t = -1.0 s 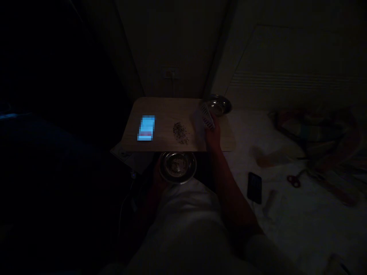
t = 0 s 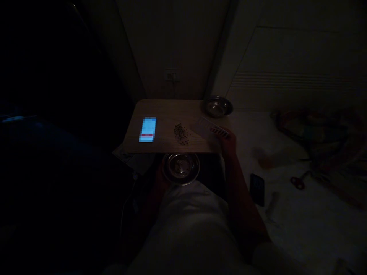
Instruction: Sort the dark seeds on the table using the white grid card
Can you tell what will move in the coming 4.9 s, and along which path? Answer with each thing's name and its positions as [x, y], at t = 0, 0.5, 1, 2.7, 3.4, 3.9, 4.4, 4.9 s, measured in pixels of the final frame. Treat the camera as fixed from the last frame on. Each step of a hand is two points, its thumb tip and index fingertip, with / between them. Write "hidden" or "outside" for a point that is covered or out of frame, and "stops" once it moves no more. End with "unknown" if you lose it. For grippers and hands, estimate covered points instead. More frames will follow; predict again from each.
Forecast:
white grid card: [210, 132] [209, 133] [208, 136] [212, 139] [211, 140] stops
left hand: [164, 162]/[169, 157] [164, 161]/[170, 157] [164, 161]/[170, 156] [169, 165]/[174, 161] [173, 167]/[176, 163] stops
right hand: [216, 134]/[217, 129] [214, 137]/[215, 132] [214, 139]/[215, 134] [218, 142]/[219, 137] [217, 142]/[218, 137] stops

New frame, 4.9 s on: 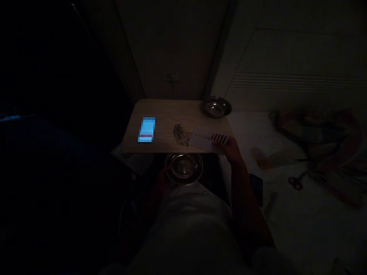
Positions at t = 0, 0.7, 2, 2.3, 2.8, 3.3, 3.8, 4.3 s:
white grid card: [209, 142] [210, 143] [220, 142] [217, 144] [212, 141] [211, 137] [210, 134] [210, 137]
right hand: [215, 144]/[215, 139] [215, 144]/[215, 139] [226, 142]/[227, 137] [224, 145]/[224, 140] [218, 141]/[220, 136] [217, 138]/[217, 133] [215, 136]/[214, 131] [217, 138]/[216, 133]

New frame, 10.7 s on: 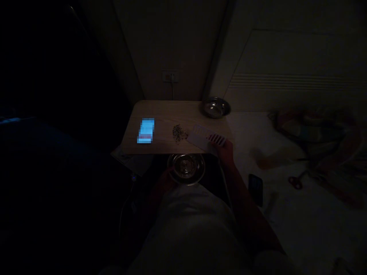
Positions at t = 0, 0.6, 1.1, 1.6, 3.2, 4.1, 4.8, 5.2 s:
white grid card: [205, 141] [205, 141] [205, 140] [206, 140] [200, 147] [205, 139] [205, 139] [205, 143]
right hand: [212, 142]/[213, 138] [211, 142]/[212, 137] [211, 142]/[212, 137] [211, 142]/[212, 138] [207, 148]/[207, 144] [211, 140]/[212, 135] [211, 142]/[212, 137] [211, 145]/[212, 140]

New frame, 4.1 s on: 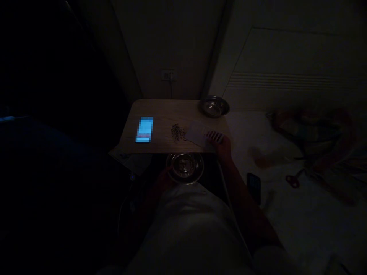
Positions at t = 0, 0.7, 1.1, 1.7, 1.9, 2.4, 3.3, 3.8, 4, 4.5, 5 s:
white grid card: [204, 137] [204, 138] [204, 142] [203, 144] [204, 142] [202, 145] [193, 143] [201, 137] stops
right hand: [209, 139]/[210, 134] [210, 141]/[210, 136] [210, 144]/[210, 139] [210, 145]/[210, 140] [210, 144]/[211, 139] [209, 146]/[209, 141] [200, 145]/[200, 140] [206, 140]/[208, 134] [206, 139]/[208, 134] [204, 139]/[205, 134] [205, 141]/[206, 137]

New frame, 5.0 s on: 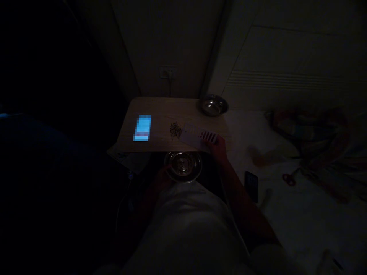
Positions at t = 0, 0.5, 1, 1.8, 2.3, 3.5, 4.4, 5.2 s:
white grid card: [198, 137] [197, 138] [196, 142] [204, 135] [192, 129] [191, 137] [194, 139] [195, 140]
left hand: [172, 166]/[175, 161] [172, 166]/[176, 161] [172, 165]/[175, 160] [165, 162]/[170, 159] stops
right hand: [204, 140]/[205, 136] [202, 141]/[203, 136] [201, 144]/[201, 139] [210, 137]/[212, 133] [197, 133]/[197, 128] [197, 140]/[198, 136] [200, 141]/[201, 138] [201, 143]/[202, 139]

